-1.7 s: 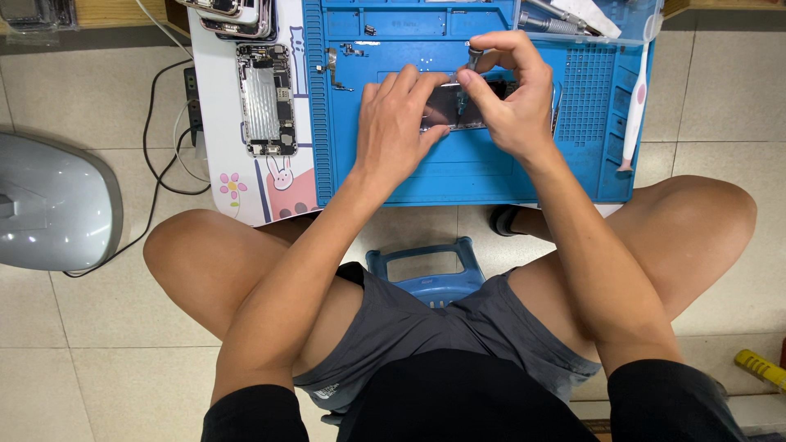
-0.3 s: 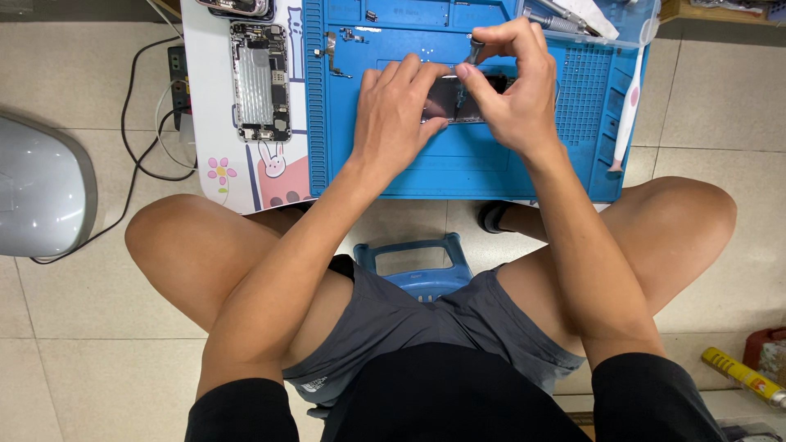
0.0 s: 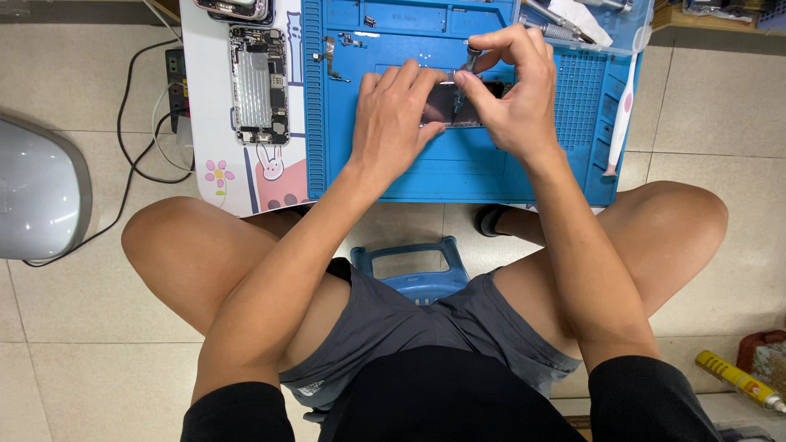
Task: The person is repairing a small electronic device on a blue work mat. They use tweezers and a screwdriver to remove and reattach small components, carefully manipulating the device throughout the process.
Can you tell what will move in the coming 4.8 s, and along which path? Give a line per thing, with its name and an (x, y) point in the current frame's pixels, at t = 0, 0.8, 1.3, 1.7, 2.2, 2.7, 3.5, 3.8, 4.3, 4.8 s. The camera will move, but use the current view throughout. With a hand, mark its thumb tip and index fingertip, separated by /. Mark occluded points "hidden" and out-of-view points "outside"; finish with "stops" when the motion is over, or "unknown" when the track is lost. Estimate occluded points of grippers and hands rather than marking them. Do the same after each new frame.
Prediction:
blue precision screwdriver: (464, 76) (460, 77) (463, 77) (466, 76) (468, 77) (463, 81) (463, 83) (461, 84) (465, 87) (535, 52)
left hand: (445, 127)/(443, 80) (442, 127)/(442, 81) (444, 127)/(443, 79) (439, 129)/(444, 79) (438, 127)/(441, 81) (438, 128)/(441, 83) (441, 127)/(436, 91) (442, 126)/(438, 91) (439, 127)/(440, 91) (438, 126)/(436, 99)
right hand: (460, 73)/(471, 47) (456, 77)/(465, 45) (462, 73)/(468, 46) (459, 72)/(471, 46) (464, 74)/(472, 48) (461, 83)/(473, 60) (454, 85)/(473, 58) (453, 84)/(472, 57) (452, 83)/(470, 55) (525, 46)/(568, 5)

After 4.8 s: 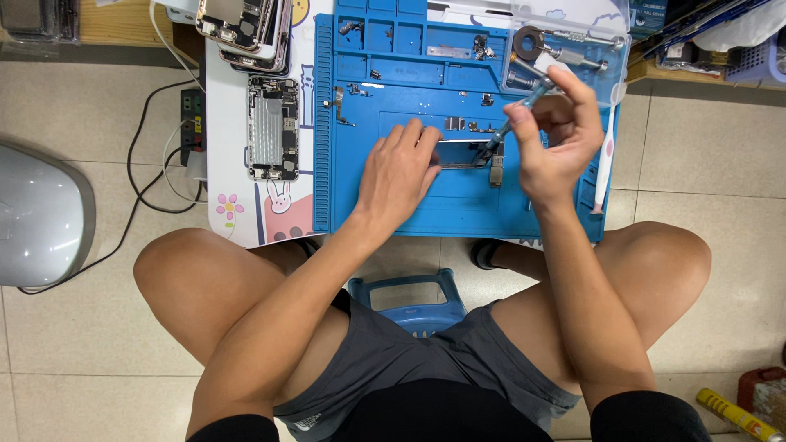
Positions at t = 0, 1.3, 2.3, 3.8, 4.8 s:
blue precision screwdriver: (522, 109) (571, 101) (514, 87) (506, 127) (509, 123)
left hand: (436, 168)/(434, 145) (439, 163)/(432, 151) (440, 168)/(432, 155) (441, 136)/(454, 128) (452, 140)/(456, 135)
right hand: (513, 104)/(548, 73) (596, 84)/(586, 83) (527, 79)/(518, 79) (530, 102)/(506, 116) (537, 104)/(514, 115)

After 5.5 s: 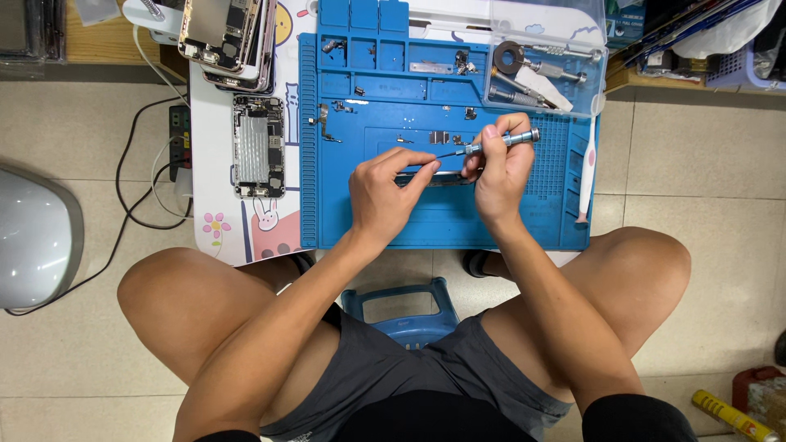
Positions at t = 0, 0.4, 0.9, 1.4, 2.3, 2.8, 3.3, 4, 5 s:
blue precision screwdriver: (489, 145) (487, 144) (487, 144) (488, 144) (499, 134) (455, 167) (440, 166) stops
left hand: (432, 160)/(437, 156) (433, 162)/(438, 159) (433, 163)/(438, 159) (433, 162)/(438, 158) (412, 181)/(424, 166) (409, 181)/(422, 165) stops
right hand: (491, 124)/(491, 133) (485, 126)/(486, 136) (483, 126)/(485, 136) (483, 127)/(483, 137) (548, 114)/(502, 126) (450, 144)/(457, 161) (429, 152)/(442, 162) stops

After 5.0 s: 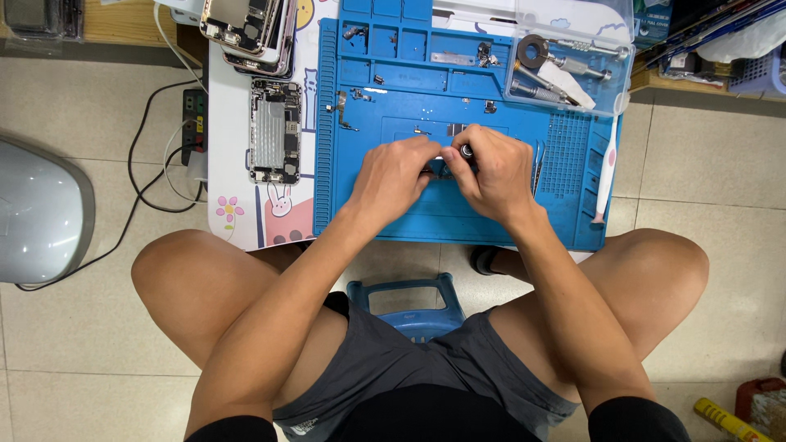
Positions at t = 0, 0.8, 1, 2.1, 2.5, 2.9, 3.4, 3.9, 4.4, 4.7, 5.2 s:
left hand: (422, 175)/(440, 152) (425, 172)/(431, 162) (424, 169)/(429, 160) (427, 174)/(440, 142) (427, 174)/(441, 141) (426, 174)/(436, 145) (431, 174)/(432, 152) (429, 175)/(425, 158) (428, 172)/(440, 141) stops
right hand: (446, 144)/(458, 155) (444, 142)/(438, 141) (449, 144)/(435, 140) (457, 134)/(447, 109) (456, 134)/(451, 110) (449, 135)/(455, 107) (456, 139)/(453, 107) (447, 138)/(452, 111) (452, 141)/(450, 116) stops

